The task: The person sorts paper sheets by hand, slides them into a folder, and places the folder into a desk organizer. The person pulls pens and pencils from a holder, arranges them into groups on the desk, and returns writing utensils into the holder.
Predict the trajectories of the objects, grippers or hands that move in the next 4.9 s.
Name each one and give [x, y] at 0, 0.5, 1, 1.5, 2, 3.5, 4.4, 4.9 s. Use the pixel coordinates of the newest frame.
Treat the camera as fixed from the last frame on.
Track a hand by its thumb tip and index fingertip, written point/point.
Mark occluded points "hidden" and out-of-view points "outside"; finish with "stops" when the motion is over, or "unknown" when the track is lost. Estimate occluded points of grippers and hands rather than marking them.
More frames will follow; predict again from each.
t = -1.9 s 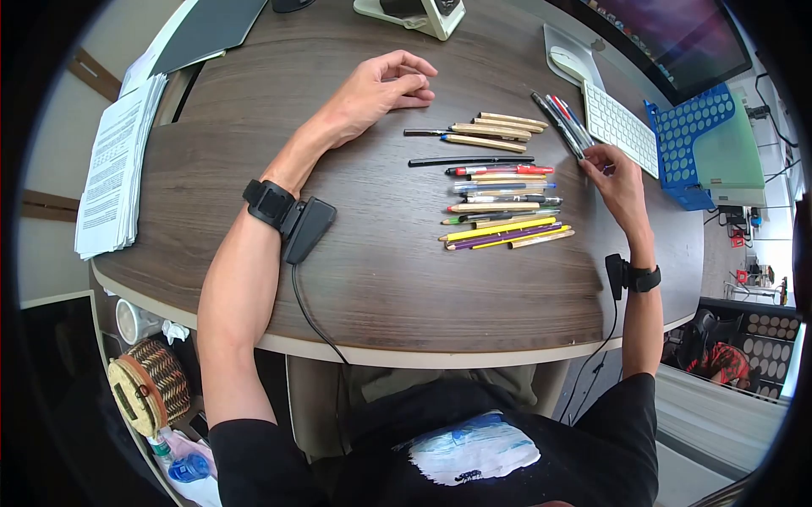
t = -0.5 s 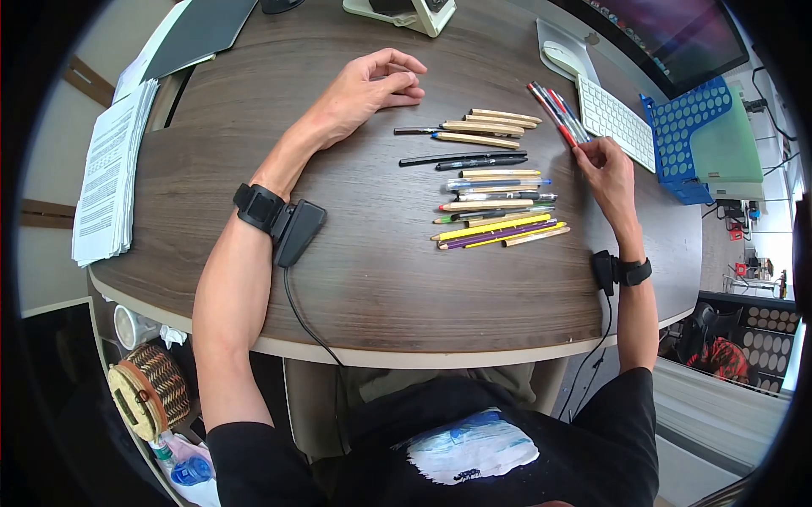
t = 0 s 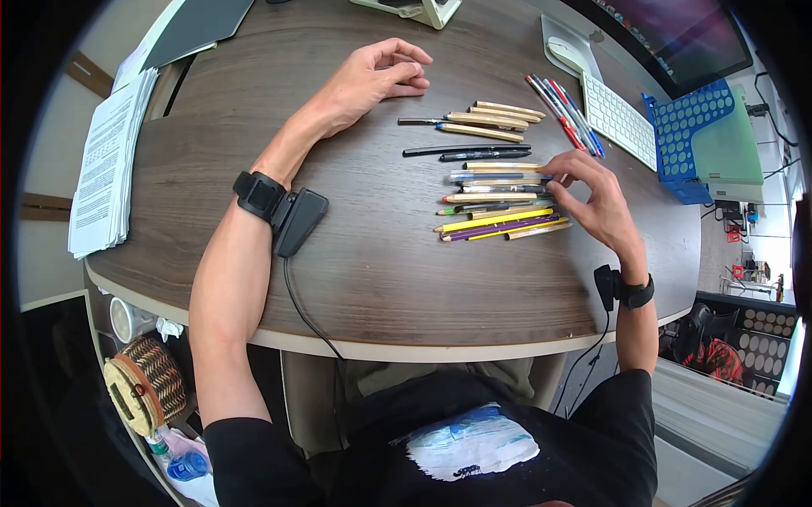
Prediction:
clear pen with blue cap: [500, 176] [537, 119] [550, 108] [556, 113] stops
clear pen with black cap: [505, 189] [505, 189] [505, 189] [506, 176] [543, 109] [553, 113] stops
dark gray pen: [500, 205] [500, 205] [500, 205] [500, 205] [500, 205] [500, 205] [545, 104] [548, 116]
right hand: [553, 184]/[550, 172] [574, 169]/[574, 158] [574, 148]/[575, 135] [549, 186]/[548, 173] [570, 156]/[574, 146] [554, 190]/[556, 179] [561, 150]/[567, 148] [550, 206]/[552, 196]

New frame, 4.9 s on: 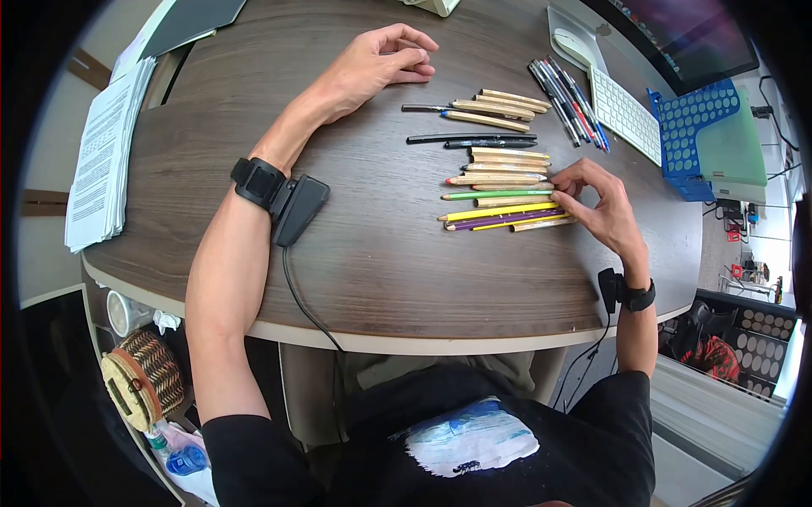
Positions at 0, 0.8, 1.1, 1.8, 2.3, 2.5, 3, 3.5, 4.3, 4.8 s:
bunch of green, yellow and purple pencils: [501, 212] [503, 216] [504, 216] [498, 213] [499, 213] [499, 213] [481, 219] [502, 209] stops
short wooden pencil with dark tip: [543, 223] [543, 223] [547, 246] [529, 232] stops
right hand: [556, 197]/[559, 187] [563, 213]/[573, 204] [560, 243]/[573, 218] [551, 234]/[560, 214] [565, 220]/[568, 209] [561, 215]/[561, 202] [483, 244]/[476, 216] [509, 206]/[507, 182] [576, 132]/[561, 136] [574, 134]/[558, 139]

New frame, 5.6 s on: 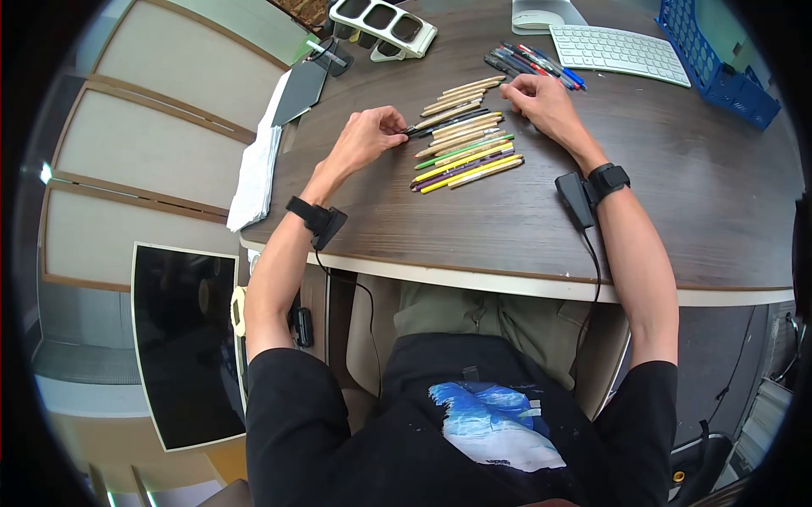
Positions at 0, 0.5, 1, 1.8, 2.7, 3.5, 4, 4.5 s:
long black pencil: [444, 123] [412, 133] [354, 151] [325, 191] stops
dark brown pencil with white band: [438, 119] [410, 130] [354, 146] [326, 178] stops
left hand: [406, 140]/[401, 132] [377, 148]/[371, 139] [334, 166]/[327, 159] [400, 162]/[397, 150] [435, 183]/[425, 162] [429, 190]/[427, 165] [429, 185]/[430, 158] [419, 192]/[419, 169]
right hand: [503, 86]/[508, 97] [506, 91]/[509, 98] [506, 89]/[509, 99] [503, 88]/[509, 100] [504, 89]/[509, 101] [503, 90]/[508, 100] [488, 152]/[491, 139] [497, 122]/[501, 119]

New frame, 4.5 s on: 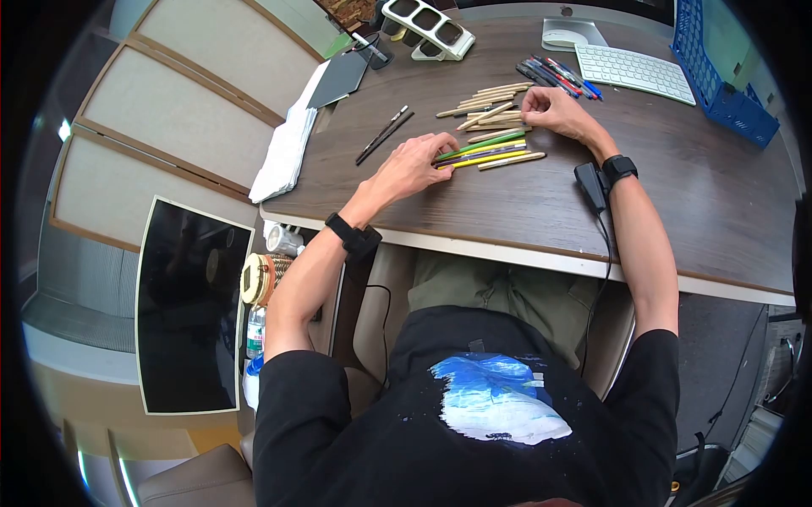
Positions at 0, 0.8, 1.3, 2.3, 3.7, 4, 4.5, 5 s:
bunch of green, yellow and purple pencils: [480, 150] [458, 158] [457, 158] [456, 159] [400, 142] [443, 117] stops
short wooden pencil: [505, 87] [505, 87] [505, 87] [505, 87] [508, 87] [509, 89] [524, 78] [505, 98]
left hand: [452, 169]/[454, 149] [433, 179]/[441, 161] [433, 177]/[443, 159] [432, 178]/[442, 161] [390, 157]/[384, 140] [434, 134]/[438, 122] [481, 120]/[487, 113] [476, 110]/[478, 103]
right hand: [525, 117]/[528, 117] [525, 116]/[527, 116] [522, 114]/[529, 115] [522, 114]/[527, 115] [539, 83]/[537, 88] [540, 83]/[538, 87] [543, 80]/[542, 84] [527, 103]/[525, 98]

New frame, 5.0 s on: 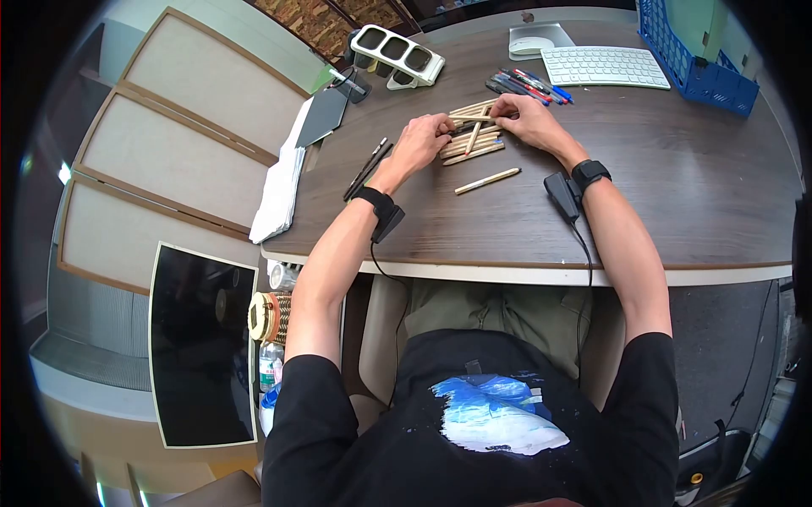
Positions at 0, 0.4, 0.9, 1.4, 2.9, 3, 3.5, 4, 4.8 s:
black pen: [464, 128] [445, 129] [458, 101] [517, 79] [525, 81] stops
bundle of short wooden pencils: [472, 132] [472, 132] [472, 132] [472, 132] [478, 152] [478, 152] [473, 149] stops
short wooden pencil with dark tip: [488, 181] [488, 181] [488, 181] [488, 181] [484, 184] [478, 178] [471, 174] stops
left hand: [448, 136]/[449, 128] [426, 141]/[423, 130] [446, 105]/[440, 99] [504, 77]/[504, 73] [488, 186]/[486, 128] [483, 183]/[482, 126] [472, 185]/[468, 120] [476, 181]/[456, 128] [476, 179]/[456, 126]
right hand: [497, 120]/[494, 116] [501, 123]/[493, 115] [490, 130]/[489, 125] [490, 130]/[489, 125] [509, 107]/[510, 106] [507, 112]/[507, 110] [506, 114]/[505, 111] [493, 129]/[502, 121] [490, 133]/[500, 117]

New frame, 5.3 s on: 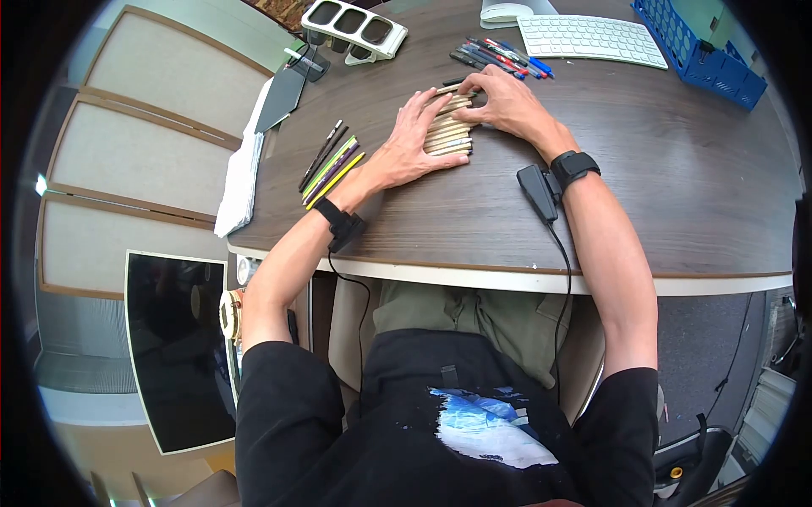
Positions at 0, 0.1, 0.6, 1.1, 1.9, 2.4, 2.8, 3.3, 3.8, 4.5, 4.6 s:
bundle of short wooden pencils: [445, 125] [446, 126] [443, 128] [437, 125] [427, 131] [425, 131] [420, 130] [407, 107] [419, 98] [470, 34] [479, 36]
left hand: [465, 165]/[448, 95] [465, 165]/[448, 93] [452, 163]/[455, 88] [436, 149]/[454, 92] [428, 153]/[424, 113] [425, 152]/[421, 116] [423, 146]/[418, 116] [422, 96]/[414, 89] [426, 74]/[431, 78] [487, 8]/[466, 8] [502, 21]/[483, 15]
right hand: [456, 117]/[466, 94] [456, 114]/[467, 93] [469, 85]/[478, 77] [471, 91]/[476, 86] [475, 92]/[476, 89] [474, 92]/[476, 89] [475, 91]/[476, 90] [476, 91]/[476, 89] [459, 73]/[462, 83] [506, 39]/[476, 38] [512, 44]/[482, 42]

